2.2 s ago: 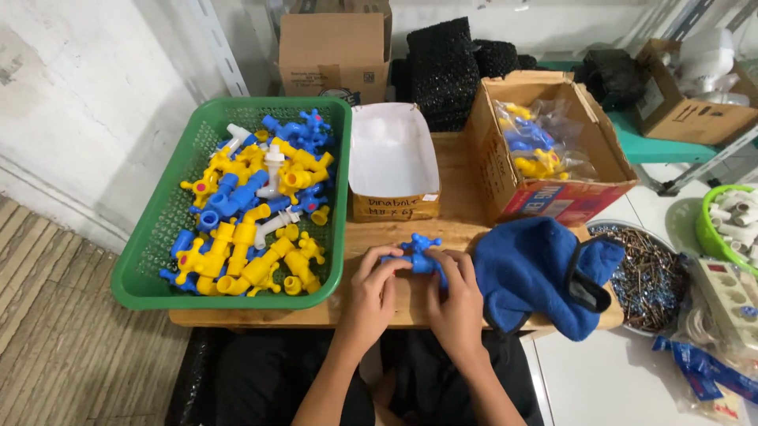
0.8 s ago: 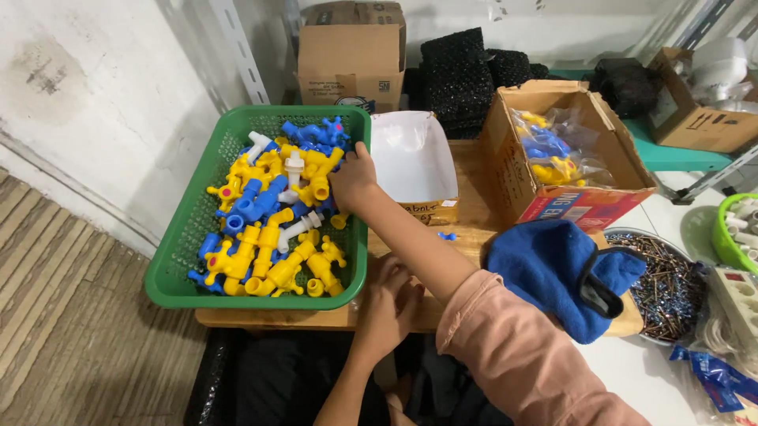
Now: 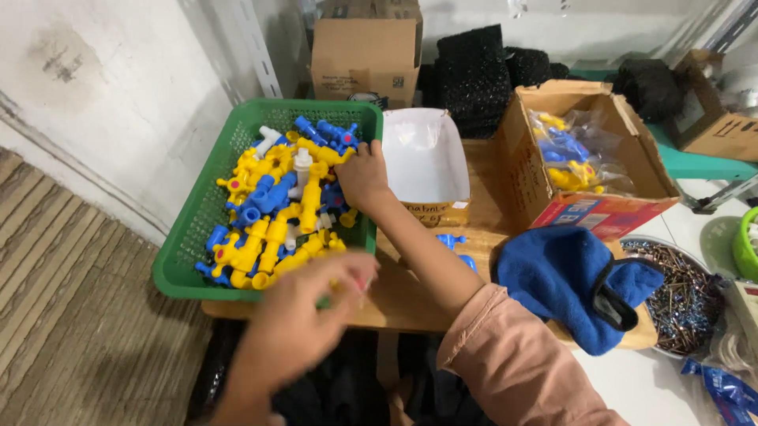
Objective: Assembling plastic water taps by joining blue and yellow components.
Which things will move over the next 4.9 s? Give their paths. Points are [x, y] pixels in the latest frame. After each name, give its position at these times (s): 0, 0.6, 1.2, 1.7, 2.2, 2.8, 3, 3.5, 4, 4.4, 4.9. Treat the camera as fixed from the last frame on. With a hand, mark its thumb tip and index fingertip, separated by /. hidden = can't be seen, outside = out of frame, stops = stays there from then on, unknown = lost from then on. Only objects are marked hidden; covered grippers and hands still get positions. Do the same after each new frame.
yellow plastic tap: [276, 234] [276, 234] [276, 234] [276, 234] [276, 234] [276, 234] [273, 238] [289, 233] [286, 202] [288, 185] [269, 205]
blue plastic tap: [274, 196] [274, 196] [274, 196] [274, 196] [274, 196] [274, 196] [274, 196] [285, 178] [276, 181] [270, 183] [283, 175]
left hand: [358, 290]/[364, 288] [300, 179]/[310, 171] [300, 185]/[311, 172] [291, 203]/[309, 199] [291, 200]/[309, 202] [283, 175]/[297, 165] [250, 150]/[265, 141] [241, 135]/[268, 142] [245, 199]/[245, 161] [255, 214]/[255, 198] [246, 223]/[251, 191]
right hand: [351, 179]/[349, 183] [346, 164]/[335, 155] [344, 160]/[318, 146] [352, 170]/[339, 177] [351, 185]/[343, 174] [337, 166]/[314, 154] [293, 237]/[251, 222] [303, 215]/[293, 196] [319, 179]/[315, 165] [328, 171]/[329, 161] [338, 178]/[310, 145]

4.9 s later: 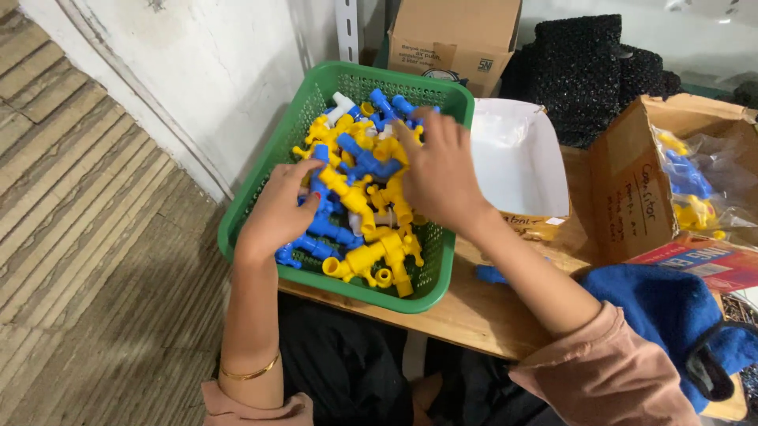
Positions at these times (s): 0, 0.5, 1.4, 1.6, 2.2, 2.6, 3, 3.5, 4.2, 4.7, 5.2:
small blue tap nozzle: hidden hidden hidden hidden hidden hidden [389, 203] [598, 312] [579, 325] [588, 328] [597, 342]
blue cloth with black trim: [668, 324] [668, 324] [668, 324] [668, 324] [668, 324] [668, 324] [668, 324] [668, 324] [668, 324] [668, 324] [722, 385]
yellow plastic tap: [352, 198] [352, 198] [359, 177] [357, 178] [351, 174] [356, 182] [361, 190] [368, 202] stops
white plastic tap: [375, 219] [369, 217] [359, 215] hidden hidden hidden hidden [375, 233] stops
left hand: [315, 200]/[324, 166] [305, 164]/[333, 156] [323, 164]/[348, 167] [333, 173]/[347, 168] [334, 183]/[337, 175] [342, 190]/[342, 158] [373, 214]/[374, 176] [549, 329]/[547, 323] [528, 318]/[520, 320] [538, 322]/[529, 307] [631, 391]/[631, 365]
right hand: [423, 170]/[399, 128] [335, 268]/[319, 272] [369, 272]/[361, 240] [348, 241]/[364, 238] [361, 227]/[363, 223] [367, 240]/[349, 218] [383, 222]/[372, 180] [522, 307]/[536, 295] [529, 335]/[523, 308] [592, 301]/[541, 263] [734, 291]/[612, 265]

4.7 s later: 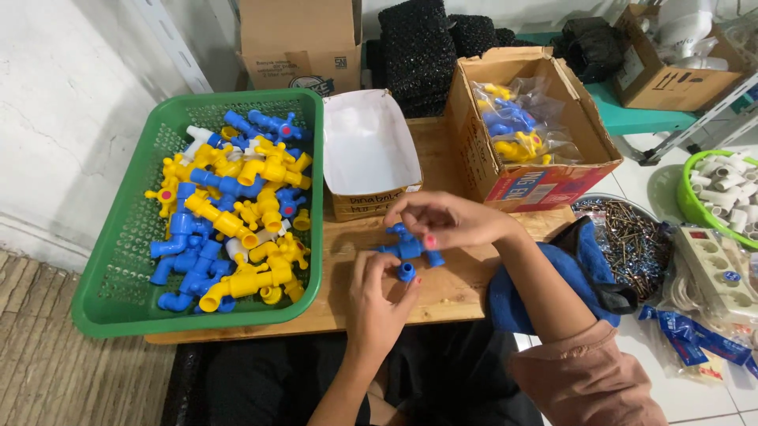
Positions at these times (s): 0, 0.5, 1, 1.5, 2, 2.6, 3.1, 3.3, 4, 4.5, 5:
small blue tap nozzle: [406, 272] [406, 282] [406, 282] [406, 282] [406, 282] [406, 282] [406, 282] [406, 282] [406, 282] [404, 278] [425, 279]
blue cloth with black trim: [563, 280] [570, 279] [487, 278] [482, 337] [457, 325] [429, 285] [450, 239] [483, 263] [529, 274] [549, 269] [469, 265]
left hand: [413, 279]/[400, 269] [511, 309]/[504, 288] [448, 270]/[455, 260] [441, 286]/[441, 264] [396, 313]/[400, 292] [334, 275]/[323, 241] [344, 279]/[337, 272] [404, 300]/[393, 291] [523, 279]/[500, 217] [410, 289]/[406, 271] [417, 277]/[435, 253]
right hand: [421, 246]/[386, 228] [492, 202]/[427, 211] [489, 307]/[532, 250] [564, 345]/[573, 323] [582, 320]/[536, 285] [524, 282]/[524, 198] [588, 228]/[592, 208] [625, 223]/[606, 205] [545, 277]/[537, 265] [541, 289]/[570, 280] [474, 284]/[493, 250]

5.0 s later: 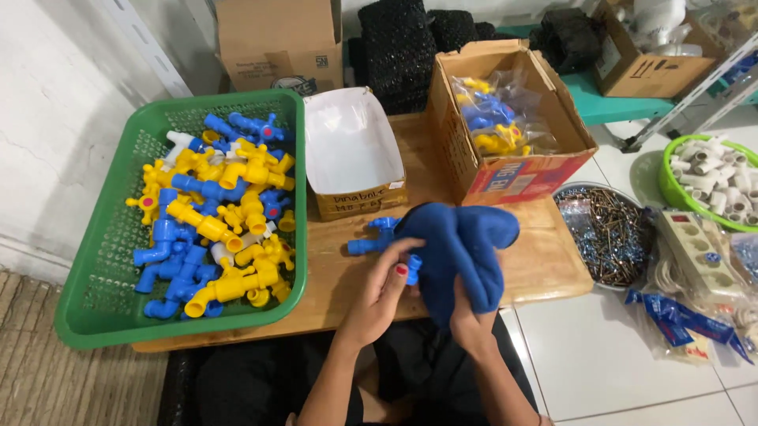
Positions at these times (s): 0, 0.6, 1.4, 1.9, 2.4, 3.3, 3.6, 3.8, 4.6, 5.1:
blue cloth with black trim: [457, 254] [428, 256] [423, 258] [423, 251] [425, 262] [426, 253] [423, 251] [426, 256] stops
left hand: [405, 267]/[422, 244] [408, 288]/[410, 273] [412, 281]/[399, 289] [409, 279]/[405, 256] [418, 288]/[414, 274] [406, 271]/[410, 274] [405, 275]/[405, 267] [412, 293]/[406, 272] [413, 295]/[412, 269] [413, 270]/[415, 285]
right hand: [463, 273]/[480, 239] [430, 294]/[421, 261] [435, 276]/[434, 285] [422, 285]/[420, 250] [435, 281]/[440, 291] [434, 281]/[426, 264] [429, 282]/[429, 270] [438, 277]/[443, 281] [433, 293]/[427, 255] [428, 291]/[427, 277]

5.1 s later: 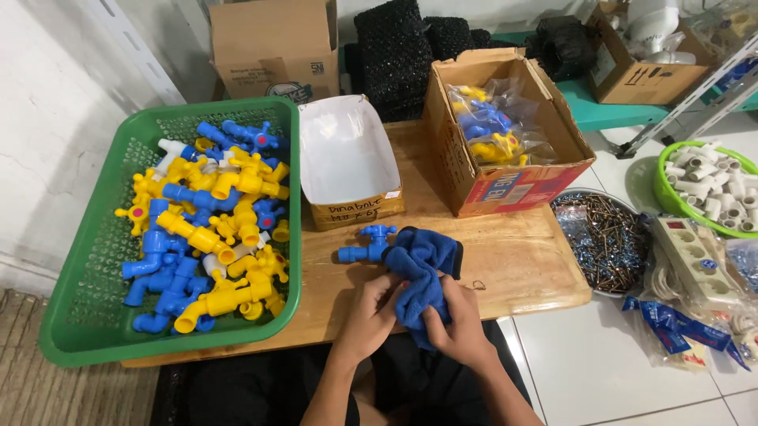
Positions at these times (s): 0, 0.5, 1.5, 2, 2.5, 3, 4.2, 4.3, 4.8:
left hand: [409, 282]/[411, 297] [419, 300]/[410, 288] [420, 309]/[412, 292] [414, 299]/[408, 280] [415, 296]/[416, 285] [407, 291]/[404, 280] [408, 286]/[406, 287] [411, 292]/[404, 286] [410, 299]/[397, 283]
right hand: [425, 303]/[424, 288] [442, 282]/[437, 288] [443, 291]/[440, 299] [429, 288]/[428, 271] [443, 272]/[442, 289] [425, 299]/[429, 266] [432, 291]/[433, 299] [437, 287]/[433, 292] [422, 327]/[411, 282]

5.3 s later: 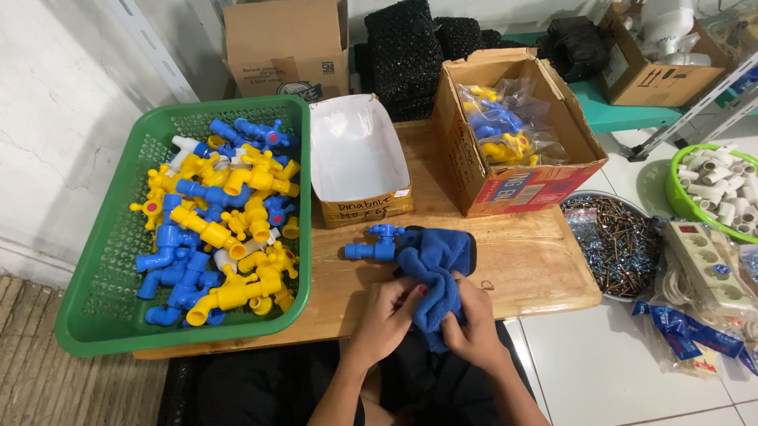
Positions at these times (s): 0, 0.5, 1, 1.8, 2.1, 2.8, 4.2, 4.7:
blue cloth with black trim: [436, 273] [431, 274] [436, 272] [433, 274] [435, 273] [430, 273] [450, 271] [466, 268]
left hand: [427, 285]/[421, 310] [424, 294]/[411, 313] [428, 304]/[420, 288] [422, 294]/[420, 295] [430, 308]/[421, 287] [418, 281]/[415, 300] [413, 298]/[418, 282] [411, 294]/[416, 279]
right hand: [443, 306]/[446, 307] [440, 301]/[444, 305] [442, 295]/[449, 299] [439, 300]/[443, 294] [441, 298]/[450, 298] [439, 302]/[438, 288] [478, 263]/[467, 275] [501, 265]/[496, 253]

